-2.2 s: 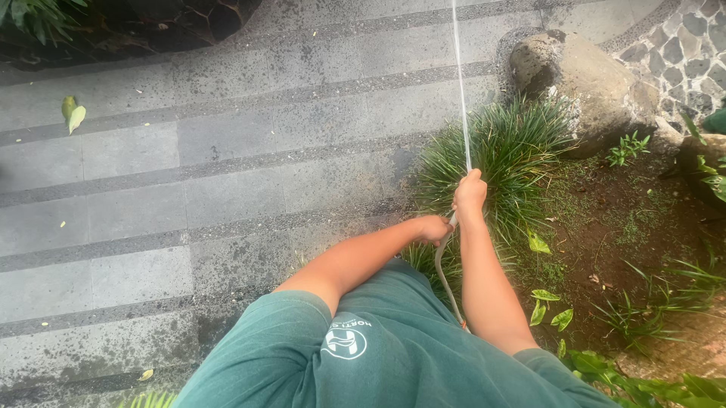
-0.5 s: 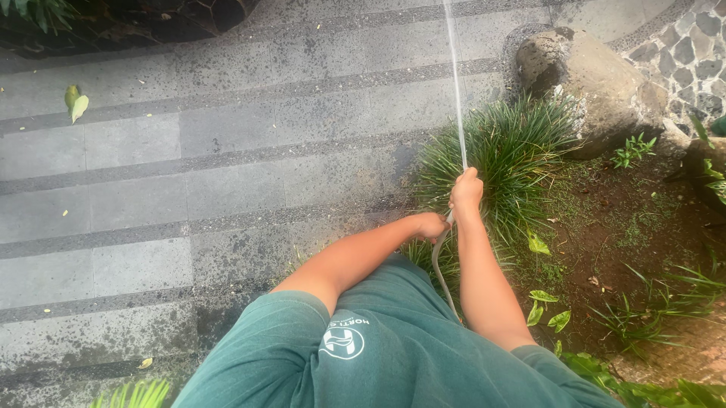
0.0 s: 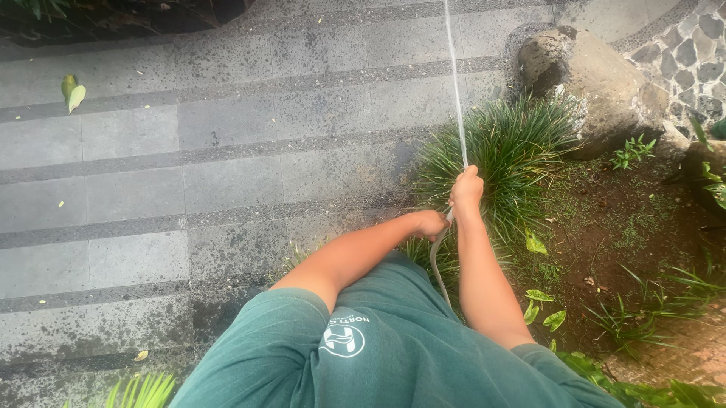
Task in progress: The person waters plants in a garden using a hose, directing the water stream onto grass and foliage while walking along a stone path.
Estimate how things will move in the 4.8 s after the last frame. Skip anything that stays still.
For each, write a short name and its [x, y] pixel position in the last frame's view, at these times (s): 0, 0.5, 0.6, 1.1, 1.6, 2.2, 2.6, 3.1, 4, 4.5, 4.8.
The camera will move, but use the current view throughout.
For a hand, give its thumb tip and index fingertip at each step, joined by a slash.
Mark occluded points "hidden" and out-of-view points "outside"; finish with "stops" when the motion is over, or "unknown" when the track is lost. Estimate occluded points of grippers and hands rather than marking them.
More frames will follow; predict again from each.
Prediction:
light grey garden hose: [434, 249] [434, 250] [434, 251] [433, 253] [432, 254] [432, 253] [432, 253] [433, 251] [457, 269] stops
left hand: [449, 223]/[447, 223] [449, 223]/[447, 222] [450, 223]/[447, 223] [445, 228]/[442, 234] [444, 229]/[442, 233] [449, 229]/[447, 230] [450, 229]/[447, 229] [451, 229]/[448, 226] [438, 241]/[430, 239] [430, 240]/[423, 237] [424, 236]/[417, 233]
right hand: [472, 167]/[460, 182] [474, 167]/[462, 183] [475, 168]/[463, 183] [462, 171]/[450, 187] [456, 172]/[445, 190] [481, 174]/[467, 186] [481, 174]/[468, 185] [483, 174]/[470, 184] [480, 209]/[468, 224] [495, 227]/[481, 237] [496, 219]/[484, 230]

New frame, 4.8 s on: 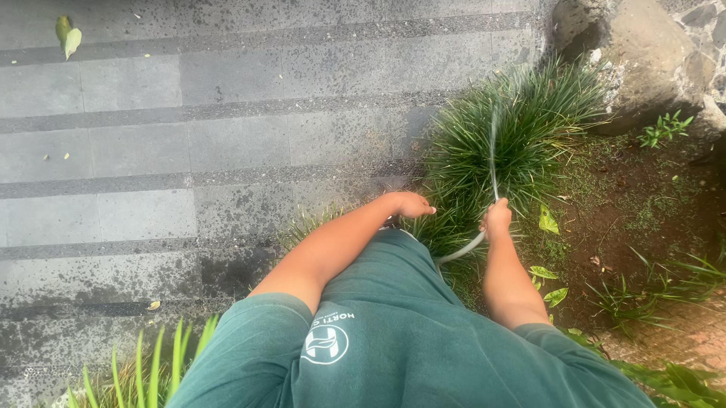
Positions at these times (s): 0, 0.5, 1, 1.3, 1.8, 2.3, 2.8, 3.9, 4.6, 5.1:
light grey garden hose: [465, 249] [461, 264] [443, 249] [442, 258] [464, 255] [467, 258] [466, 238] [423, 222] [415, 216] [411, 214]
left hand: [434, 211]/[427, 206] [432, 214]/[425, 209] [419, 217]/[413, 213] [415, 219]/[409, 215] [421, 224]/[419, 220] [424, 226]/[421, 222] [437, 230]/[431, 225] [431, 214]/[434, 211] [419, 206]/[421, 204] [410, 205]/[416, 201]
right hand: [510, 197]/[497, 207] [480, 203]/[468, 222] [455, 188]/[446, 206] [459, 192]/[449, 211] [547, 222]/[522, 224] [538, 213]/[517, 220] [534, 183]/[511, 191] [418, 148]/[412, 169] [400, 152]/[397, 170] [403, 152]/[401, 171]

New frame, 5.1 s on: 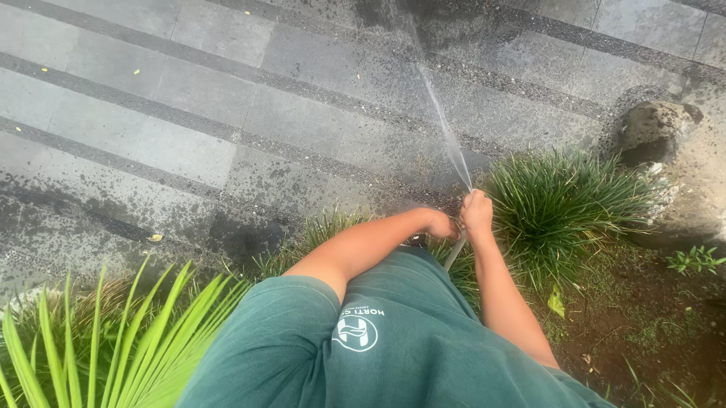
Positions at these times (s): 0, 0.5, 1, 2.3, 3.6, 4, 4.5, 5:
light grey garden hose: [457, 248] [461, 249] [459, 252] [460, 263] [452, 260] [460, 255] [470, 258] [463, 254]
left hand: [456, 239]/[460, 238] [457, 239]/[460, 237] [456, 243]/[459, 238] [456, 251]/[459, 246] [452, 239]/[448, 241] [390, 205]/[390, 205] [311, 234]/[307, 239] [340, 224]/[339, 223]
right hand: [477, 190]/[469, 206] [492, 194]/[480, 208] [485, 197]/[475, 210] [475, 200]/[472, 217] [453, 188]/[451, 204] [488, 184]/[476, 198] [516, 193]/[498, 203] [496, 184]/[481, 194]

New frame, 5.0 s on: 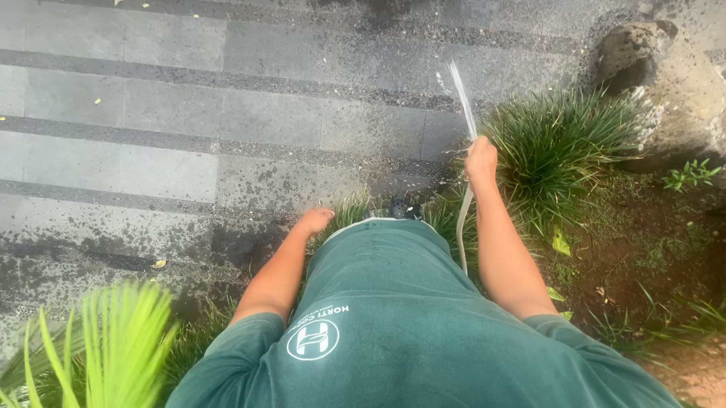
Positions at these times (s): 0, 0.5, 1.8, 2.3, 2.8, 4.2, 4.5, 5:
light grey garden hose: [463, 215] [458, 217] [472, 201] [473, 203] [471, 206] [461, 212] [462, 211] [452, 218]
left hand: [336, 211]/[335, 211] [313, 231]/[311, 232] [321, 213]/[322, 214] [317, 213]/[317, 213] [310, 217]/[310, 213] [455, 193]/[456, 185] [455, 191]/[458, 182] [440, 199]/[440, 201]
right hand: [483, 139]/[470, 152] [485, 138]/[470, 153] [474, 137]/[471, 144] [480, 133]/[475, 143] [487, 133]/[482, 143] [461, 138]/[457, 153] [462, 138]/[457, 153] [436, 147]/[433, 160]

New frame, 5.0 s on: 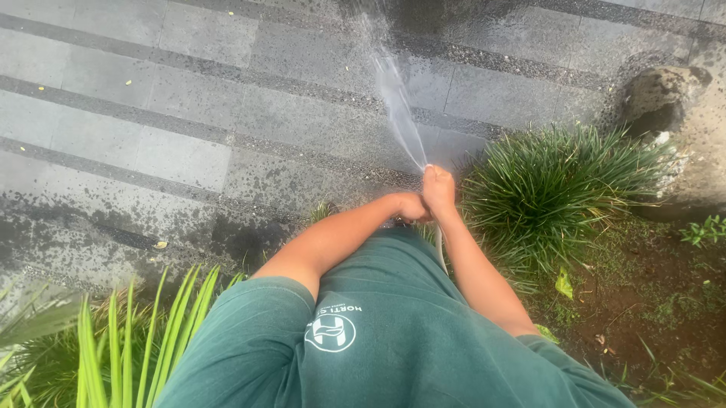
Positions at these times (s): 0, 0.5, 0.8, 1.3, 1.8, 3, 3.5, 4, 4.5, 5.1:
light grey garden hose: [439, 240] [424, 247] [426, 276] [451, 299] [458, 288] [451, 256] [459, 265] [443, 312] [425, 315] [420, 323]
left hand: [430, 219]/[431, 221] [413, 231]/[420, 221] [411, 256]/[417, 250] [448, 254]/[450, 249] [465, 261]/[464, 257] [471, 201]/[467, 207] [448, 229]/[446, 237] [431, 232]/[432, 235] [421, 222]/[422, 222] [410, 227]/[413, 227]
right hand: [430, 166]/[426, 180] [463, 187]/[451, 192] [498, 248]/[487, 249] [521, 292]/[508, 288] [522, 269]/[511, 266] [474, 329]/[474, 313] [479, 349]/[480, 334] [455, 279]/[446, 275] [443, 286]/[435, 285] [426, 302]/[420, 297]

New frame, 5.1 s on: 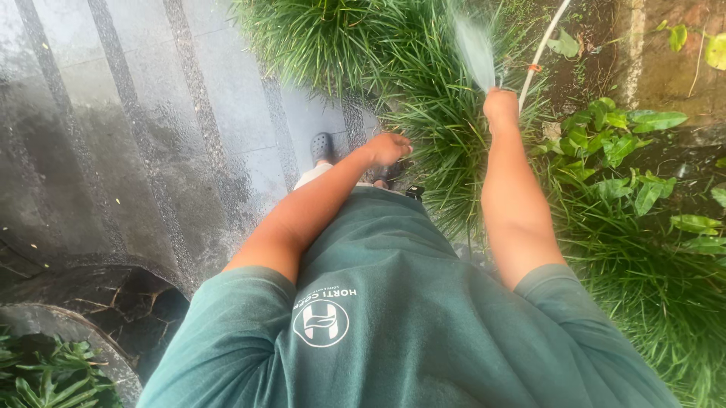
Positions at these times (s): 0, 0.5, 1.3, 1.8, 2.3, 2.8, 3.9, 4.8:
light grey garden hose: [528, 82] [530, 90] [507, 47] [492, 12] outside [499, 7] [462, 45] outside
left hand: [410, 150]/[408, 144] [408, 145]/[404, 138] [392, 94]/[393, 93] [370, 59]/[373, 61] [371, 60]/[373, 61] [373, 63]/[374, 66] [368, 58]/[370, 60] [366, 60]/[368, 62]
right hand: [495, 88]/[491, 96] [490, 94]/[487, 105] [466, 59]/[461, 70] [447, 23]/[442, 37] [436, 13]/[434, 25] [438, 14]/[434, 27] outside outside

